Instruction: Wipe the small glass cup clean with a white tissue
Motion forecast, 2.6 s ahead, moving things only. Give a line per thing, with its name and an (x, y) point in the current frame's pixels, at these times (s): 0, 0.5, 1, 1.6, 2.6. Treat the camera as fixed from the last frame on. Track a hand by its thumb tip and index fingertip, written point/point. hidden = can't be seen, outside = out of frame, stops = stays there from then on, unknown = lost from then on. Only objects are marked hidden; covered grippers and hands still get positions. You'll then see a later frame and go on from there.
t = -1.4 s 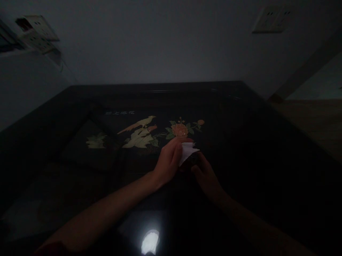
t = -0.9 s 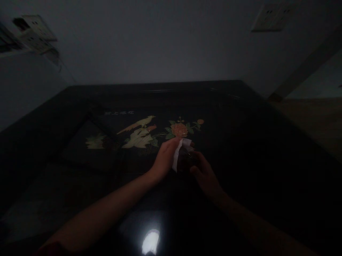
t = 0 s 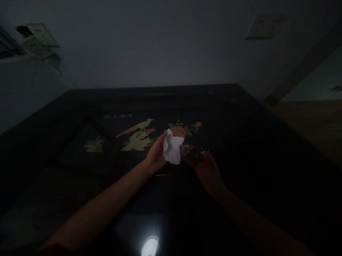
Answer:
white tissue: (173, 147) (177, 142) (189, 154) (196, 157) (191, 151)
small glass cup: (193, 154) (196, 155) (203, 154) stops
left hand: (168, 132)/(181, 134) (177, 140)/(181, 139) (185, 159)/(196, 149) (189, 173)/(207, 159) (189, 165)/(200, 156)
right hand: (206, 152)/(198, 149) (207, 150)/(200, 145) (213, 144)/(200, 145) stops

